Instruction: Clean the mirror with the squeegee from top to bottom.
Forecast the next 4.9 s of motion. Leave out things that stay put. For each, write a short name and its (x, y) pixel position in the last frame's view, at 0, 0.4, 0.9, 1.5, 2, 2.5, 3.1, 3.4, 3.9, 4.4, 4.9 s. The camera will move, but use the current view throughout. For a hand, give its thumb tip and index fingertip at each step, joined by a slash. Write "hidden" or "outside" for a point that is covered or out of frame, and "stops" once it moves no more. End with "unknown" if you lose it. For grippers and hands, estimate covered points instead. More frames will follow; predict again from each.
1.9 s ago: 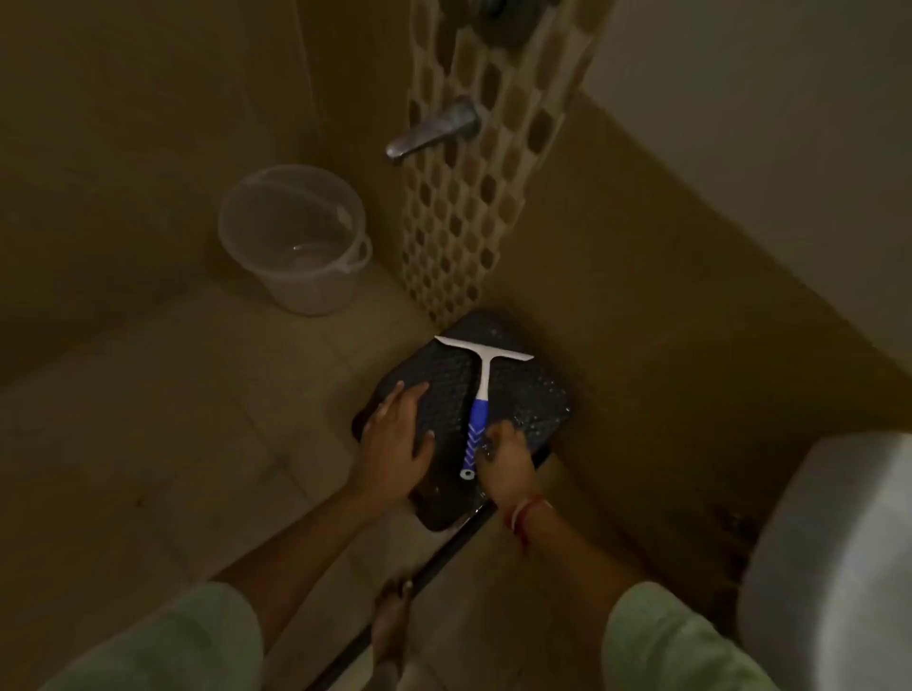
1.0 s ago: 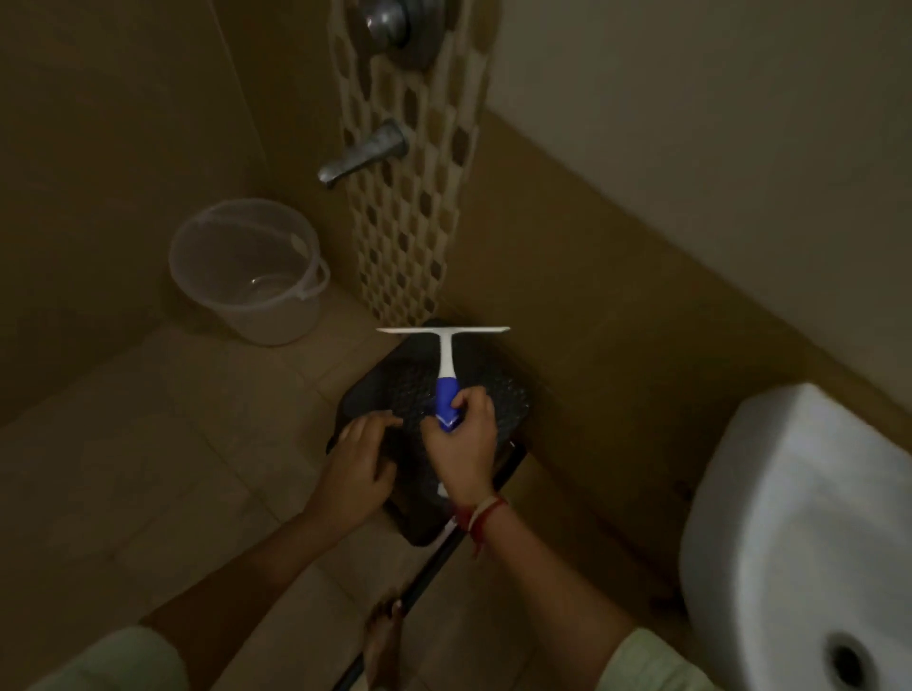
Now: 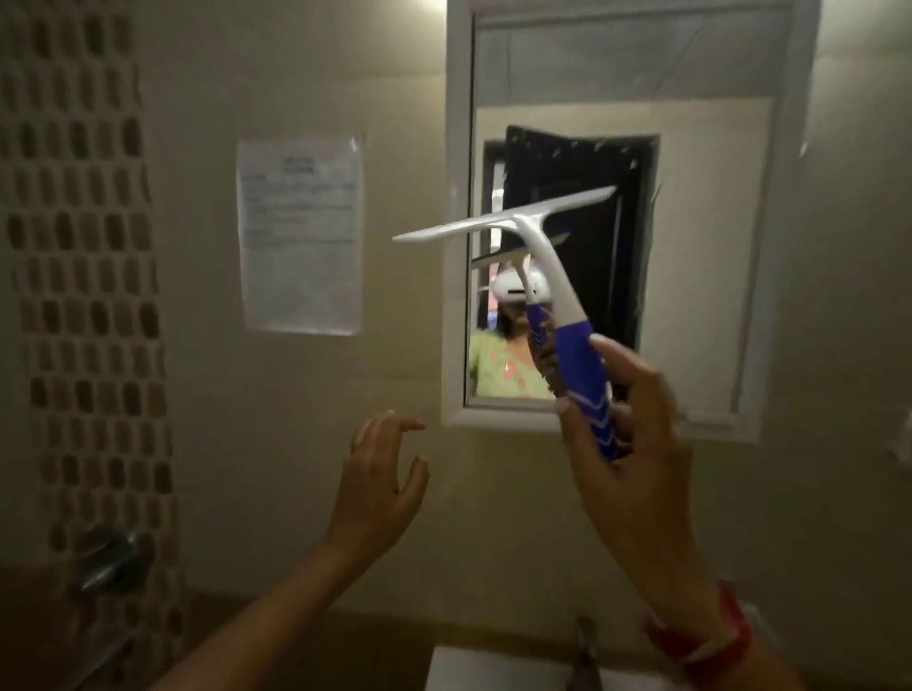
white squeegee with blue handle: (569, 313) (650, 127) (603, 80) (575, 94) (573, 96) (567, 122) (568, 191) (567, 165) (563, 206) (559, 241) (556, 267)
left hand: (422, 454)/(423, 427) (463, 289)/(443, 260) (455, 255)/(448, 217) (453, 258)/(448, 219) (451, 257)/(447, 219) (454, 259)/(446, 219) (452, 258)/(446, 220) (453, 260)/(446, 220) (453, 259)/(446, 220) (463, 258)/(449, 222) (456, 260)/(448, 222)
right hand: (559, 405)/(592, 342) (630, 205)/(664, 147) (579, 149)/(613, 98) (548, 157)/(575, 102) (550, 159)/(577, 102) (543, 189)/(572, 135) (550, 255)/(575, 204) (547, 232)/(570, 180) (542, 268)/(568, 221) (536, 301)/(567, 256) (531, 325)/(564, 281)

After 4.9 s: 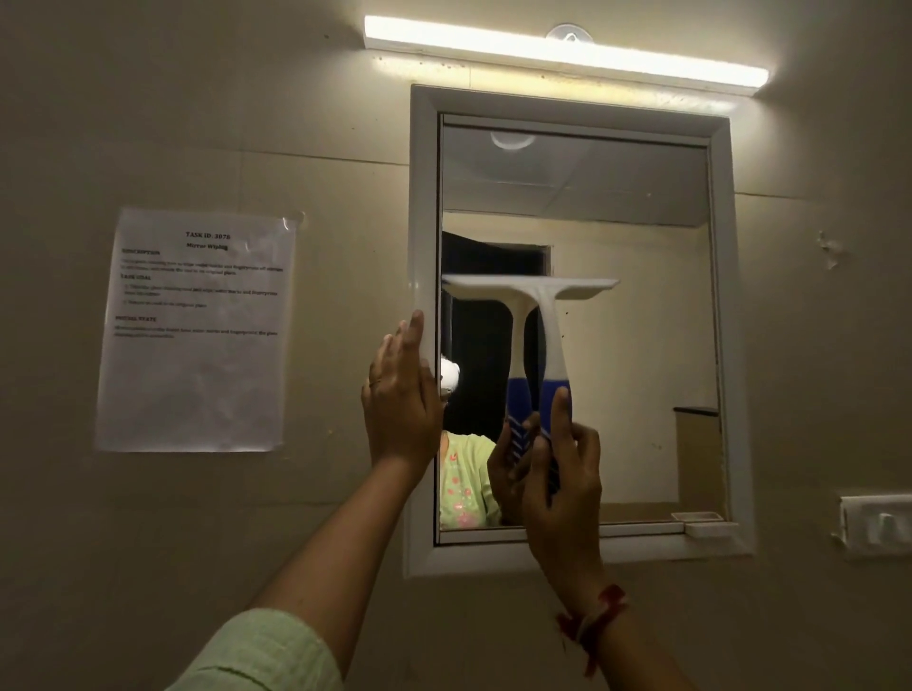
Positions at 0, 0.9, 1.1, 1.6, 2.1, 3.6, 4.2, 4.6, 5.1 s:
white squeegee with blue handle: (554, 369) (550, 397) (553, 422) (546, 442) (550, 431) (554, 497) (551, 542) (556, 570) (558, 618)
right hand: (531, 439)/(567, 386) (529, 468)/(560, 417) (533, 490)/(560, 436) (518, 509)/(551, 457) (528, 498)/(555, 447) (556, 569)/(559, 514) (541, 622)/(554, 566) (544, 649)/(559, 592) outside/(560, 642)

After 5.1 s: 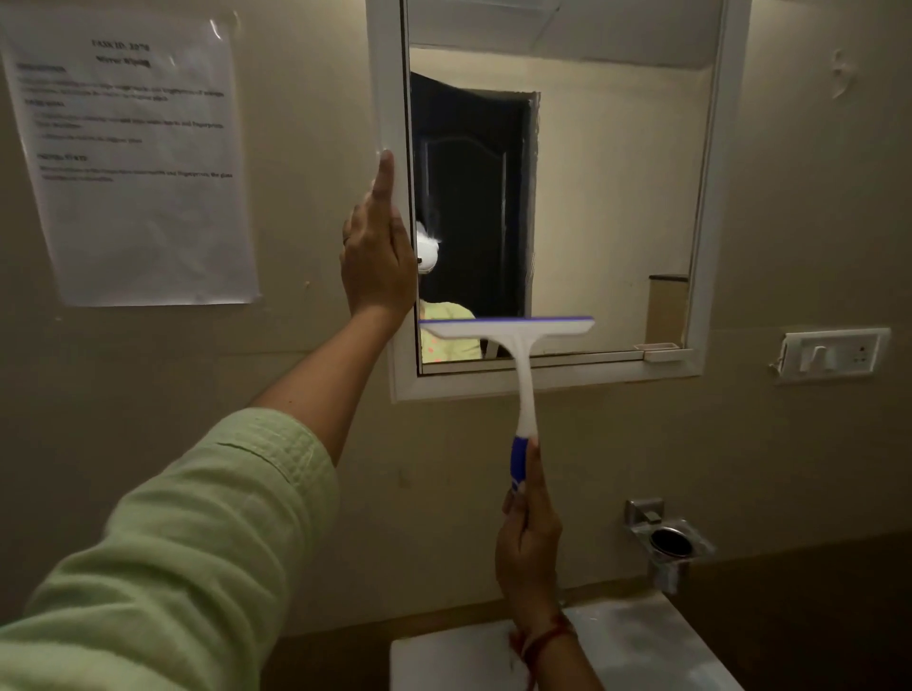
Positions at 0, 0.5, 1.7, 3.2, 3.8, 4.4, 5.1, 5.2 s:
white squeegee with blue handle: (527, 425) (527, 403) (532, 446) (583, 337) outside outside (633, 29) (630, 66)
right hand: (512, 482)/(528, 440) (513, 462)/(531, 415) (526, 501)/(542, 454) (584, 400)/(592, 359) (641, 57)/outside (605, 33)/outside (614, 108)/(657, 30) (608, 145)/(653, 68)

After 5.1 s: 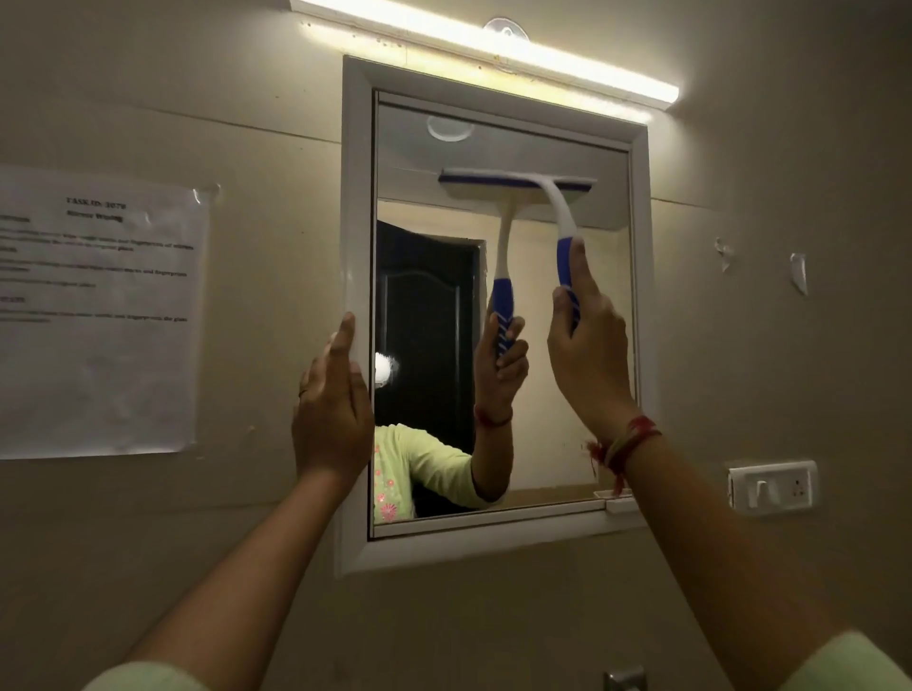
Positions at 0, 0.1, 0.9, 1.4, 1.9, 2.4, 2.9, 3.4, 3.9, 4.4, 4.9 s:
white squeegee with blue handle: (567, 231) (567, 257) (575, 278) (573, 318) (566, 349) (555, 374) (553, 409) (546, 453) (549, 510) (545, 539) (549, 567)
right hand: (557, 286)/(586, 233) (555, 315)/(586, 260) (562, 337)/(599, 283) (559, 381)/(599, 330) (548, 411)/(586, 363) (537, 439)/(571, 390) (534, 478)/(569, 427) (521, 524)/(558, 471) (523, 585)/(558, 528) (525, 607)/(552, 554) (544, 640)/(548, 581)

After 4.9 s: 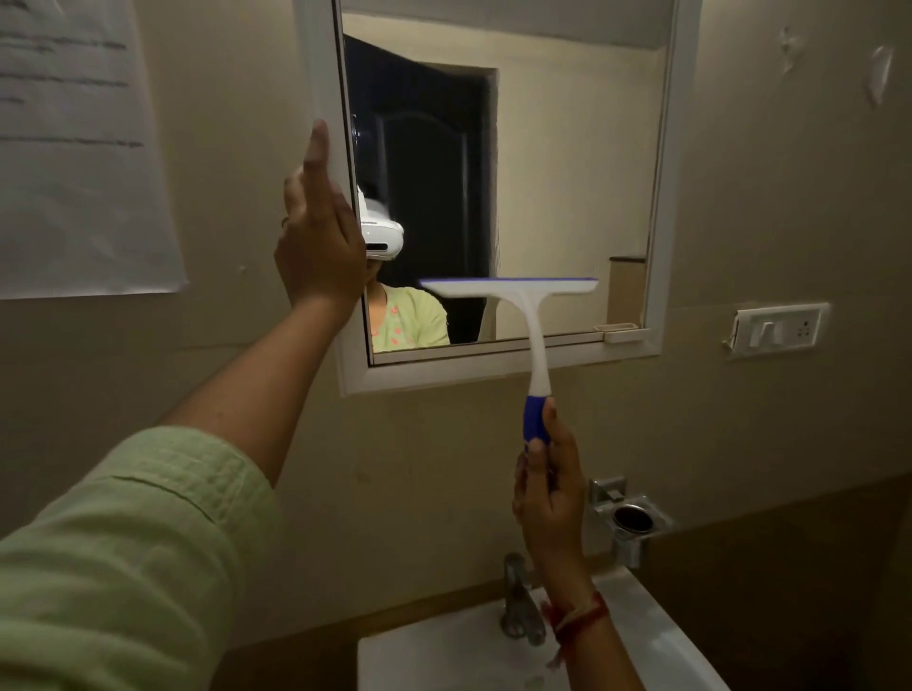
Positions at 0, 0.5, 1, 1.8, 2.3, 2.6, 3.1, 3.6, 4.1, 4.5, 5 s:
white squeegee with blue handle: (540, 385) (548, 395) (560, 412) (577, 378) (579, 435) (612, 343) (691, 32) outside outside outside outside
right hand: (532, 442)/(539, 396) (543, 451)/(547, 405) (553, 471)/(559, 426) (570, 439)/(583, 394) (570, 495)/(583, 452) (583, 407)/(628, 363) (683, 116)/(717, 55) outside (644, 4)/outside (646, 11)/outside (641, 29)/outside

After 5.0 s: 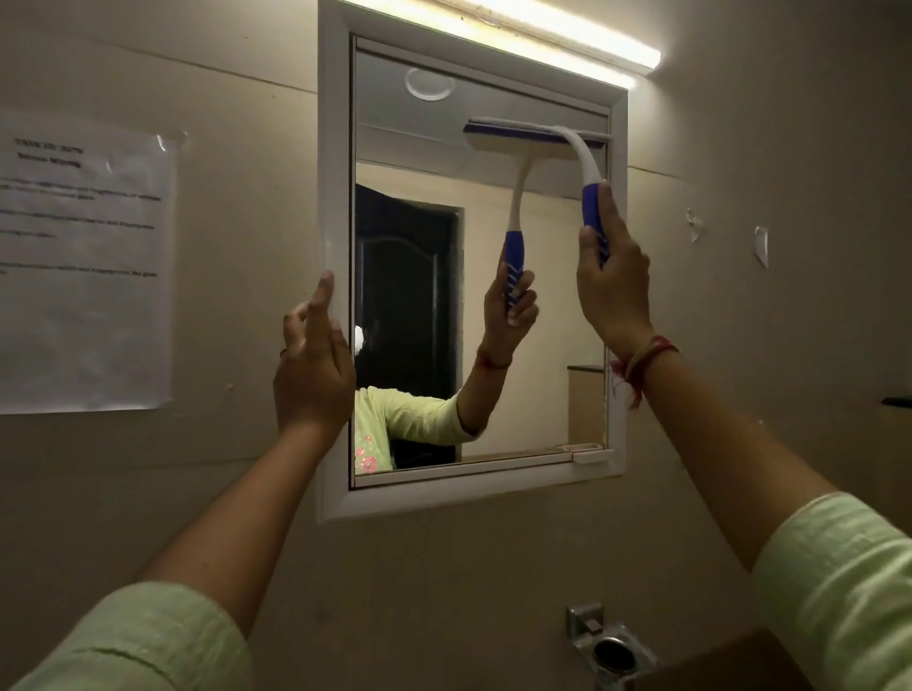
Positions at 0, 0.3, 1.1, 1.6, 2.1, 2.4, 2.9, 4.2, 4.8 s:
white squeegee with blue handle: (591, 178) (592, 254) (594, 234) (595, 268) (590, 313) (586, 354) (584, 353) (590, 420) (588, 452)
right hand: (587, 225)/(612, 181) (583, 305)/(609, 261) (583, 282)/(609, 240) (587, 316)/(614, 275) (581, 367)/(607, 325) (574, 411)/(603, 369) (576, 409)/(604, 366) (580, 478)/(605, 438) (572, 509)/(598, 466)

